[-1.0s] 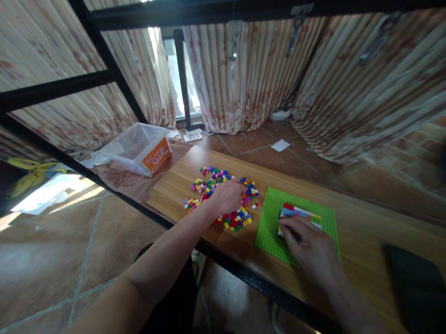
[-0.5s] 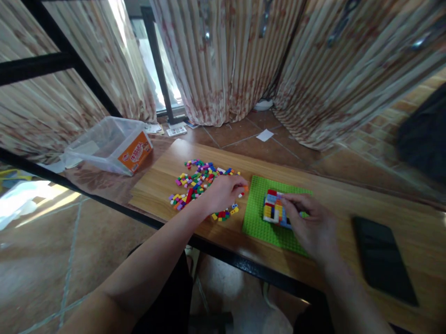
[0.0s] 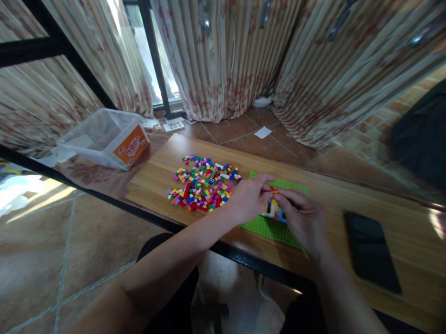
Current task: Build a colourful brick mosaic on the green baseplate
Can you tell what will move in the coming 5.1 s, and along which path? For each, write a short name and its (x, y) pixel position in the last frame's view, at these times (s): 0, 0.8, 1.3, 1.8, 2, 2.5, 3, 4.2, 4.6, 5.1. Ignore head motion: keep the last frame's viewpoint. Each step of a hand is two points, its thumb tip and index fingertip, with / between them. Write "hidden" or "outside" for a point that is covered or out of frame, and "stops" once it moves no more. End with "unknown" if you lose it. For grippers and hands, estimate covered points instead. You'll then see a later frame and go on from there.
small orange brick: (274, 191) (278, 217) (277, 216) (275, 212) (274, 209) (278, 206) hidden hidden hidden (320, 198)
small purple-blue brick: hidden hidden hidden hidden hidden hidden hidden (286, 215) (295, 218) hidden
left hand: (269, 194)/(276, 185) (261, 188)/(267, 189) (263, 192)/(269, 194) (266, 197)/(272, 197) (266, 197)/(272, 198) (279, 202)/(285, 202) (285, 204)/(287, 201) (292, 211)/(293, 195) (298, 216)/(302, 199) (282, 214)/(293, 206)
right hand: (276, 197)/(271, 195) (284, 220)/(280, 220) (279, 218)/(279, 221) (276, 213)/(281, 221) (277, 211)/(279, 217) (281, 209)/(276, 203) (281, 210)/(276, 201) (291, 212)/(282, 204) (297, 218)/(293, 212) (320, 203)/(317, 202)

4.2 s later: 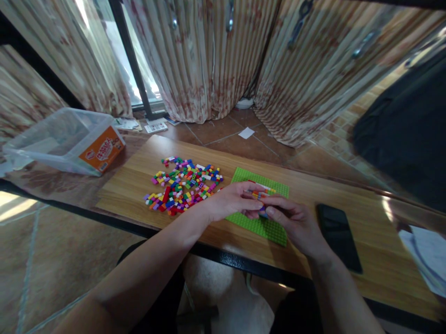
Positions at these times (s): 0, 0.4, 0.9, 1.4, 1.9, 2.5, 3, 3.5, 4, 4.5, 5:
left hand: (267, 208)/(269, 193) (272, 213)/(277, 196) (259, 212)/(270, 203) (241, 220)/(256, 207) (246, 221)/(254, 209) (247, 221)/(255, 208) (249, 221)/(255, 209) (241, 224)/(255, 208) (210, 182)/(210, 189) (204, 182)/(203, 188) (198, 179)/(203, 184)
right hand: (267, 210)/(259, 202) (271, 215)/(268, 210) (293, 199)/(290, 198) (268, 208)/(265, 208) (263, 208)/(261, 209) (261, 209)/(258, 211) (260, 210)/(258, 213) (261, 210)/(258, 210) (282, 196)/(276, 198) (277, 195)/(272, 197) (225, 212)/(218, 210)

